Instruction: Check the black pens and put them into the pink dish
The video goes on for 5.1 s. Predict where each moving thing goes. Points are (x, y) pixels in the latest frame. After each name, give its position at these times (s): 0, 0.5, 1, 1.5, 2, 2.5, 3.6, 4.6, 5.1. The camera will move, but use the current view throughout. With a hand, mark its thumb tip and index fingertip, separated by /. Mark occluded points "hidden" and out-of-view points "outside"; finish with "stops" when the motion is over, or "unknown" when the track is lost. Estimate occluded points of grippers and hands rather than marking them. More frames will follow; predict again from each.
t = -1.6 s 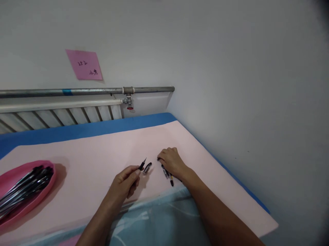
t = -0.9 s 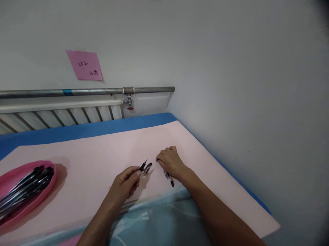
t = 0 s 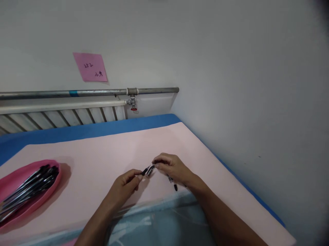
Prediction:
black gel pen: (143, 172) (143, 175) (130, 173) (131, 171) (133, 174) (133, 174) (132, 171) (112, 163) hidden
clear and black pen cap: (150, 171) (150, 171) (150, 171) (150, 171) hidden hidden (144, 165) (118, 157) hidden
left hand: (143, 175)/(145, 174) (142, 177)/(145, 179) (127, 173)/(130, 178) (129, 172)/(131, 177) (131, 174)/(131, 180) (131, 175)/(132, 181) (131, 172)/(132, 178) (113, 165)/(113, 163) unknown
right hand: (157, 165)/(152, 164) (154, 169)/(148, 170) (137, 167)/(135, 169) (136, 167)/(135, 168) (137, 166)/(140, 174) (138, 171)/(139, 174) (145, 166)/(139, 164) (162, 154)/(155, 149) (175, 165)/(172, 165)

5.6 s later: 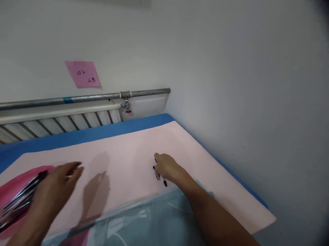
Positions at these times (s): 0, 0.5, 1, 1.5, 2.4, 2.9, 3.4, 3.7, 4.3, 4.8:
black gel pen: (163, 179) (137, 162) (133, 165) (139, 169) (138, 168) (138, 169) (137, 168) (136, 168) (138, 169) (136, 166)
black ink refill: hidden (168, 167) (166, 170) (156, 160) (151, 151) (152, 150) (151, 151) (152, 150) (150, 154) (140, 161)
left hand: (93, 167)/(91, 164) (140, 167)/(139, 165) (136, 169)/(135, 169) (139, 169)/(140, 173) (136, 169)/(139, 172) (136, 169)/(140, 172) (136, 169)/(140, 172) (134, 169)/(139, 172) (136, 170)/(139, 173) (133, 169)/(136, 171)
right hand: (159, 166)/(157, 163) (164, 152)/(163, 154) (166, 161)/(165, 162) (156, 154)/(154, 152) (157, 143)/(158, 143) (158, 144)/(159, 143) (157, 144)/(159, 143) (158, 143)/(160, 142) (153, 148)/(154, 147) (168, 144)/(166, 146)

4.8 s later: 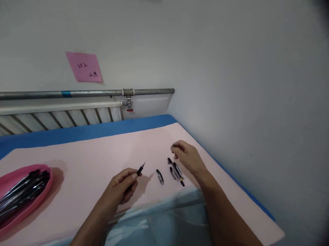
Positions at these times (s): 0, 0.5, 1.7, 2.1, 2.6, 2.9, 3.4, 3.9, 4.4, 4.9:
black gel pen: (139, 171) (139, 171) (142, 173) (143, 175) (145, 177) (144, 179) (145, 182) (142, 182) stops
left hand: (136, 174)/(139, 176) (136, 173)/(138, 176) (140, 174)/(143, 177) (141, 176)/(143, 179) (142, 178)/(143, 181) (143, 180)/(143, 186) (144, 183)/(143, 190) (141, 181)/(141, 187) (140, 183)/(140, 190) (139, 181)/(139, 189)
right hand: (174, 148)/(172, 150) (174, 160)/(168, 162) (157, 161)/(153, 160) (154, 166)/(149, 165) (153, 171)/(149, 171) (153, 176)/(151, 176) (153, 176)/(149, 178) (149, 179)/(144, 179) (148, 183)/(148, 185) (149, 178)/(148, 179)

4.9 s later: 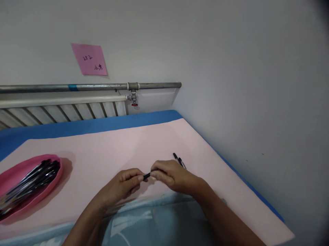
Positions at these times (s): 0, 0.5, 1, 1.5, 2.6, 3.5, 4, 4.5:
black gel pen: (146, 176) (143, 169) (146, 169) (142, 171) hidden hidden hidden hidden
black gel pen: (177, 159) (177, 159) (177, 159) (177, 159) (177, 159) (171, 166) (158, 169) (146, 182)
clear and black pen cap: hidden (160, 169) (157, 157) (147, 167) hidden hidden hidden hidden
black ink refill: hidden hidden hidden hidden hidden (188, 161) (188, 161) (187, 169)
left hand: (144, 175)/(144, 182) (140, 171)/(142, 175) (143, 172)/(144, 177) (141, 169)/(143, 167) (86, 163)/(83, 160) (147, 175)/(148, 174) (146, 171)/(147, 174) (140, 164)/(141, 165)
right hand: (154, 172)/(153, 173) (165, 173)/(160, 170) (156, 158)/(158, 151) (153, 162)/(149, 155) (186, 160)/(182, 162) (168, 171)/(167, 170) (156, 180)/(154, 178) (179, 153)/(181, 153)

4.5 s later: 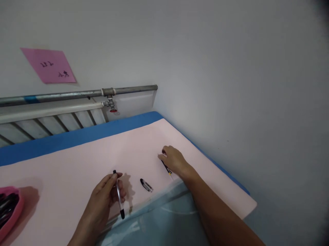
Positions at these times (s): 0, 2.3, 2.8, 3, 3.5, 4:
black gel pen: (119, 195) (126, 187) (125, 186) (127, 185) (120, 182) (123, 181)
black ink refill: (167, 168) hidden hidden hidden hidden (117, 180)
left hand: (119, 174)/(122, 175) (129, 187)/(138, 179) (127, 186)/(136, 176) (130, 187)/(137, 178) (124, 181)/(131, 177) (125, 181)/(130, 179)

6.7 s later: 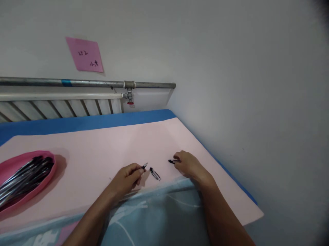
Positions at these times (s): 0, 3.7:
black gel pen: (142, 168) (3, 168)
clear and black pen cap: (173, 162) (26, 156)
left hand: (144, 168)/(145, 174) outside

